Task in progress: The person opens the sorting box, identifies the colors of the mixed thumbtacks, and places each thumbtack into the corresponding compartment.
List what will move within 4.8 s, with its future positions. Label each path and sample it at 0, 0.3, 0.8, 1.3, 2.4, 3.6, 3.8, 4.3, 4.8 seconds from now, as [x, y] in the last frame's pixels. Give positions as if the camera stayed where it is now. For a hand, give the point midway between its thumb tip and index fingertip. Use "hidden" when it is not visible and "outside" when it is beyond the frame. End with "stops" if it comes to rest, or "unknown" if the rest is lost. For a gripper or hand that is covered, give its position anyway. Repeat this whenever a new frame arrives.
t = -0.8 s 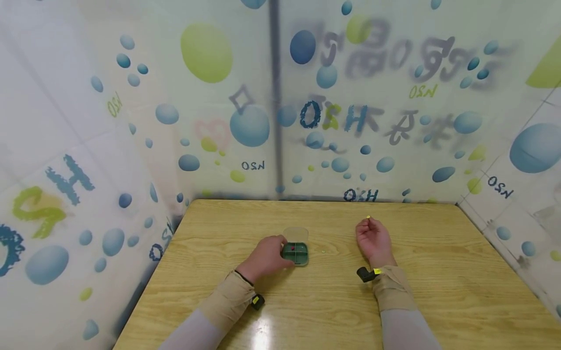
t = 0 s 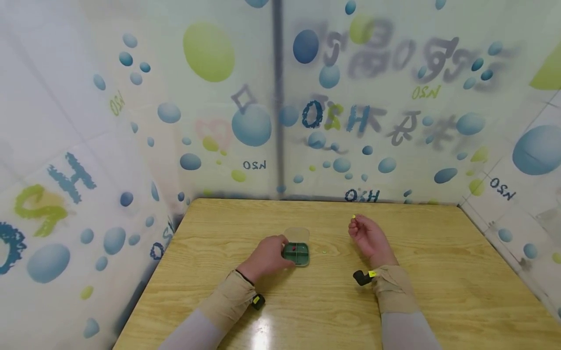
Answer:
yellow thumbtack: [353, 217] [336, 224] [315, 241] hidden hidden [293, 258] stops
right hand: [352, 217] [331, 225] [309, 241] [297, 251] [290, 255] [307, 244] [315, 240] [319, 248] [320, 250]

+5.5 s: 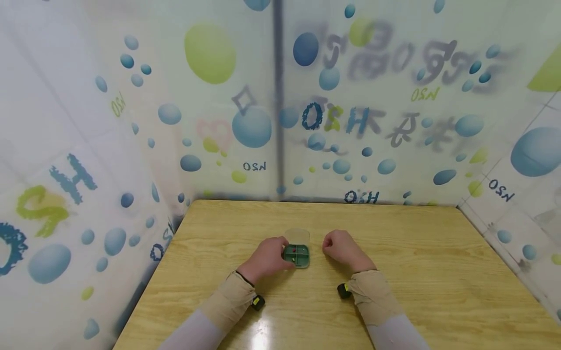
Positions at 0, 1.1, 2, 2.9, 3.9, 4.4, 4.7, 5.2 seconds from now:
green thumbtack: hidden [331, 234] [346, 225] [363, 220] [328, 232] [312, 246] [308, 251] hidden
right hand: [321, 250] [325, 235] [343, 225] [359, 220] [322, 234] [308, 248] [304, 252] [301, 257]

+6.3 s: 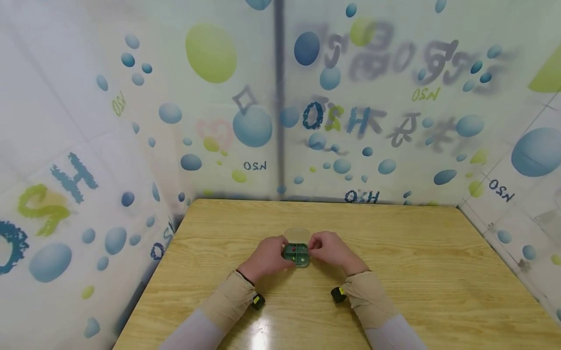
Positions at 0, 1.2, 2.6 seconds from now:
left hand: [287, 257] [282, 244] [282, 252]

